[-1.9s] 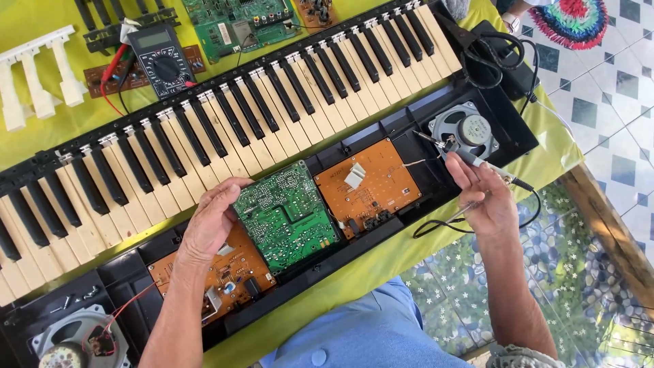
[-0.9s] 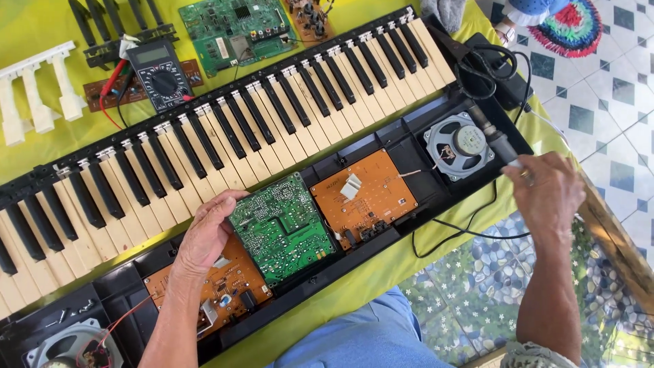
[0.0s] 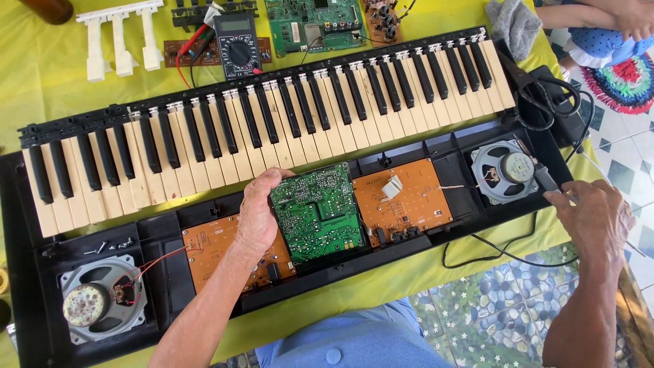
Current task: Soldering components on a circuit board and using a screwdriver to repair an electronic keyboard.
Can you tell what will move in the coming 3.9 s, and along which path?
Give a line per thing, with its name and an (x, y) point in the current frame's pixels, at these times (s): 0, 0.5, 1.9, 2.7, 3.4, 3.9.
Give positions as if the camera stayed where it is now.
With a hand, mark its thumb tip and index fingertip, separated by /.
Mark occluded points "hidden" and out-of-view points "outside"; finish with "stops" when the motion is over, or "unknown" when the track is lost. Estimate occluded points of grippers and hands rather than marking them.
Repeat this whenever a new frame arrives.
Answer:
green circuit board with soldered underside: (317, 213) (321, 223) (328, 201) (330, 196) (333, 212) (346, 196)
metal screwdriver with brass cap: (598, 219) (415, 193) (391, 161) (395, 146) (391, 168) (401, 158)
left hand: (279, 180)/(290, 178) (284, 188)/(296, 188) (272, 166)/(284, 163) (264, 153)/(273, 154) (278, 154)/(292, 154) (300, 163)/(304, 146)
right hand: (547, 194)/(568, 191) (386, 192)/(376, 182) (359, 152)/(349, 158) (356, 142)/(341, 139) (355, 188)/(351, 185) (362, 169)/(359, 169)

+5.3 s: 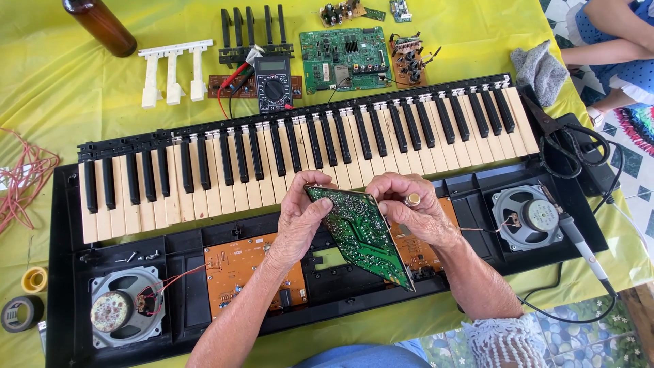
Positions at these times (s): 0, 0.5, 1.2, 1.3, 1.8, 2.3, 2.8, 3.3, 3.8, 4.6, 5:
green circuit board with soldered underside: (359, 233) (353, 225) (340, 218) (338, 221) (335, 221) (338, 215) (336, 216) stops
metal screwdriver with brass cap: (411, 200) (401, 218) (389, 221) (387, 225) (397, 189) (401, 171) (417, 178) (421, 156) (378, 176) stops
left hand: (332, 196)/(328, 179) (327, 225)/(317, 159) (360, 270)/(318, 162) (366, 267)/(319, 161) (286, 185)/(299, 180) (296, 192)/(297, 182) (299, 189)/(295, 183) (286, 192)/(285, 184) (291, 192)/(292, 184) (290, 194)/(290, 186) (287, 199)/(291, 188)
right hand: (373, 206)/(369, 207) (362, 211)/(361, 201) (355, 210)/(355, 203) (352, 212)/(353, 206) (365, 188)/(357, 187) (378, 181)/(366, 183) (463, 143)/(430, 159) (421, 148)/(415, 148) (379, 160)/(377, 169) (377, 158)/(375, 169) (371, 161)/(373, 172)

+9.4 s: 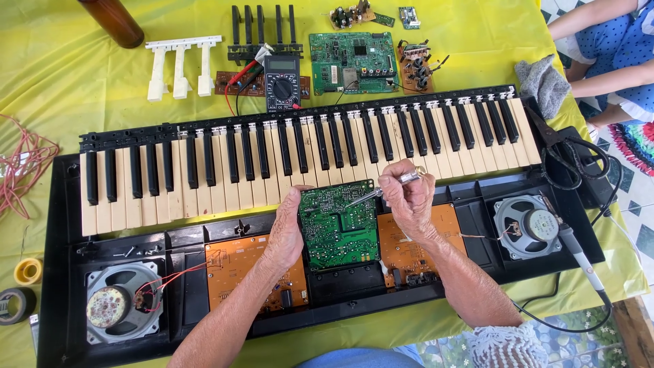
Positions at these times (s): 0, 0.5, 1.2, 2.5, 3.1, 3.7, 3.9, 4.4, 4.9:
metal screwdriver with brass cap: (385, 188) (381, 189) (381, 192) (377, 191) (377, 190) (374, 191) (375, 189) (373, 191) (370, 203)
right hand: (383, 171)/(383, 185) (378, 173)/(379, 186) (380, 176)/(379, 188) (374, 177)/(376, 186) (377, 174)/(377, 185) (373, 177)/(374, 186) (377, 175)/(376, 185) (373, 178)/(374, 185) (359, 199)/(364, 200)

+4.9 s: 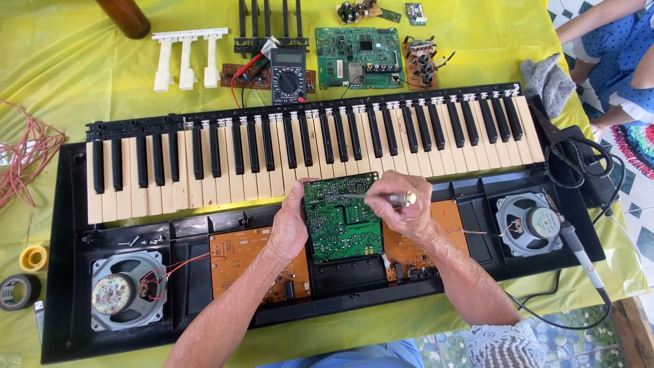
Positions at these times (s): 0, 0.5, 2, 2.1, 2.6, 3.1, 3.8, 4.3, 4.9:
left hand: (298, 184)/(314, 179) (292, 191)/(303, 185) stops
right hand: (365, 194)/(370, 195) (358, 202)/(363, 205) (372, 178)/(375, 191) (373, 178)/(374, 190) (371, 180)/(373, 192) (368, 181)/(371, 192) (367, 183)/(370, 193) (365, 187)/(367, 195) (360, 192)/(363, 197)

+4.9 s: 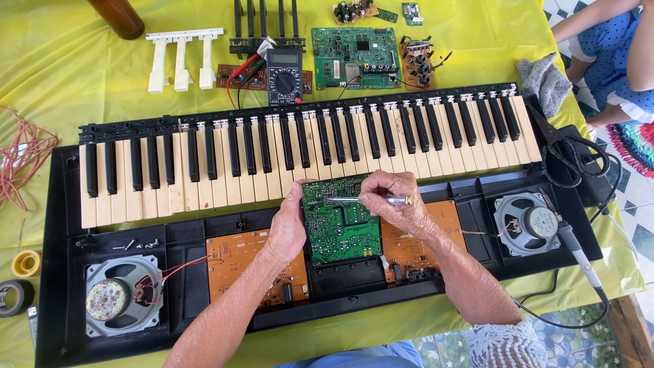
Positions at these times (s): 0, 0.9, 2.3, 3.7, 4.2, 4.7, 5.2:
metal screwdriver with brass cap: (369, 199) (368, 205) (379, 200) (375, 201) (371, 205) (372, 203) (427, 189)
right hand: (358, 193)/(361, 198) (352, 201)/(358, 205) (368, 189)/(379, 200) (362, 192)/(374, 201) (358, 196)/(369, 204) (359, 194)/(370, 203) (453, 158)/(430, 183)

